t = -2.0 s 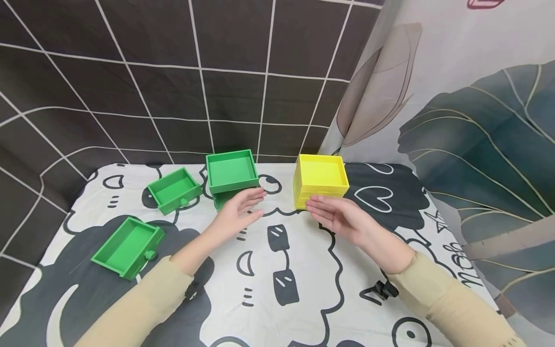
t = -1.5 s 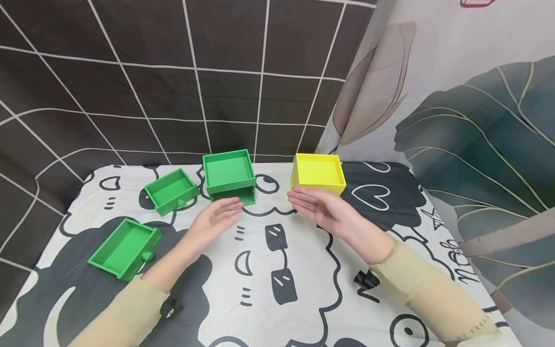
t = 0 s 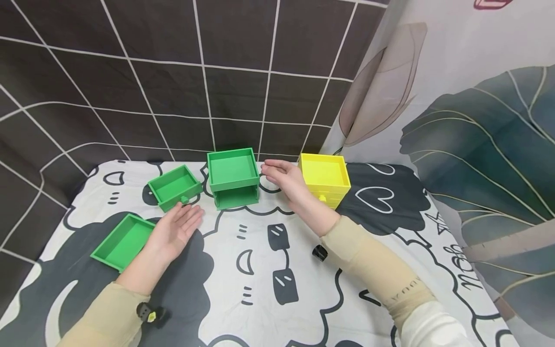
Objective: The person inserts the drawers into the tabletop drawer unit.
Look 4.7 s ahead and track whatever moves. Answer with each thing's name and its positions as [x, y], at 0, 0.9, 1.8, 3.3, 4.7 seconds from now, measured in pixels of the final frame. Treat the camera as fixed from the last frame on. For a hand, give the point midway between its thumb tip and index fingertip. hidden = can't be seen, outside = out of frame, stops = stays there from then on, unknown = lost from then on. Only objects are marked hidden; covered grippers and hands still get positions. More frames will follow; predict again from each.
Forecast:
green drawer with knob: [175, 188] [175, 188] [176, 187] [166, 189] [202, 218]
left hand: [188, 204] [188, 199] [191, 194] [176, 202] [208, 237]
right hand: [267, 165] [256, 158] [256, 160] [259, 163] [259, 164]

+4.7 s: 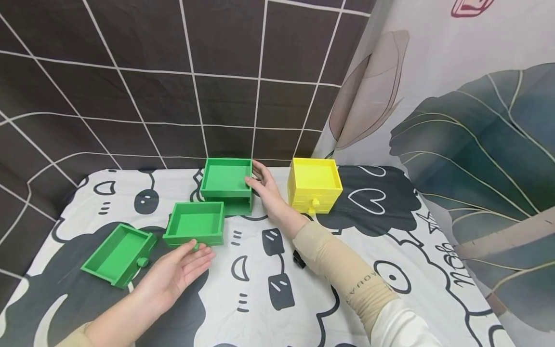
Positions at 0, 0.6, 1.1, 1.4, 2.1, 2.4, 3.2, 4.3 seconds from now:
green drawer with knob: [195, 225] [213, 225] [223, 220] [224, 217] [224, 215] [224, 212] [226, 208] [227, 201]
left hand: [201, 244] [219, 243] [230, 237] [231, 235] [231, 231] [232, 227] [234, 217] [233, 204]

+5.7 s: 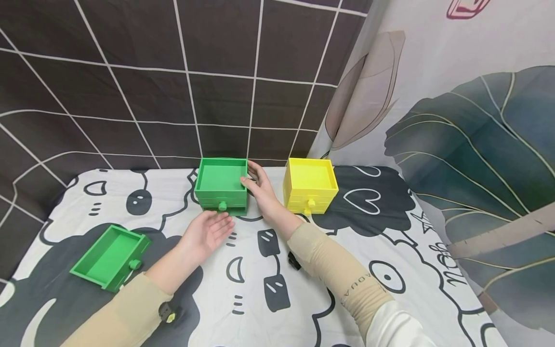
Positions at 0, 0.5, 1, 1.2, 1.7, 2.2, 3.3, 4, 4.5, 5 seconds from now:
left hand: [224, 214] [219, 228] [210, 242] [204, 245] [189, 254] [171, 259] [150, 262] [139, 259] stops

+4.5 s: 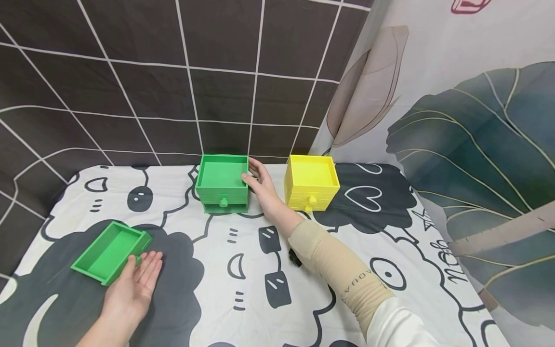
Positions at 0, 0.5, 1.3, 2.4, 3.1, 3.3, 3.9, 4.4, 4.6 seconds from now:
green drawer with knob: [111, 253] [112, 254] [126, 250] [163, 238] [187, 234] [192, 233] [205, 231] [213, 228] [217, 227]
left hand: [141, 252] [141, 255] [145, 260] [180, 252] [202, 248] [207, 248] [218, 246] [224, 246] [227, 245]

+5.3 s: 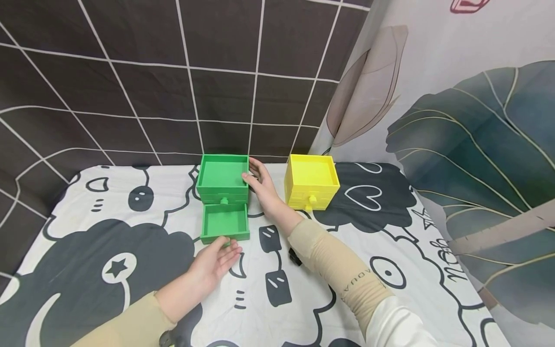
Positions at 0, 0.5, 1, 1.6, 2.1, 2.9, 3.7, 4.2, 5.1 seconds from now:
green drawer with knob: [225, 223] [224, 222] [222, 221] [224, 220] [224, 218] [225, 212] [225, 210] stops
left hand: [233, 240] [233, 239] [231, 237] [232, 236] [232, 231] [231, 220] [231, 213] stops

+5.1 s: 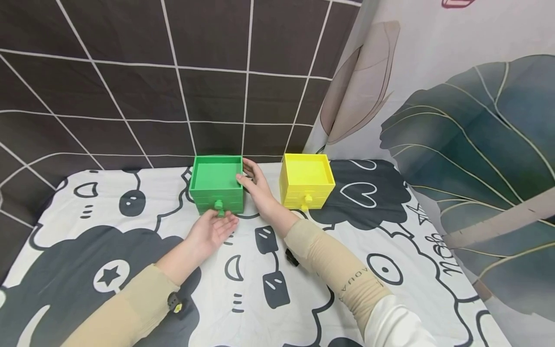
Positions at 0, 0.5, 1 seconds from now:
left hand: [227, 213] [222, 222] [207, 223]

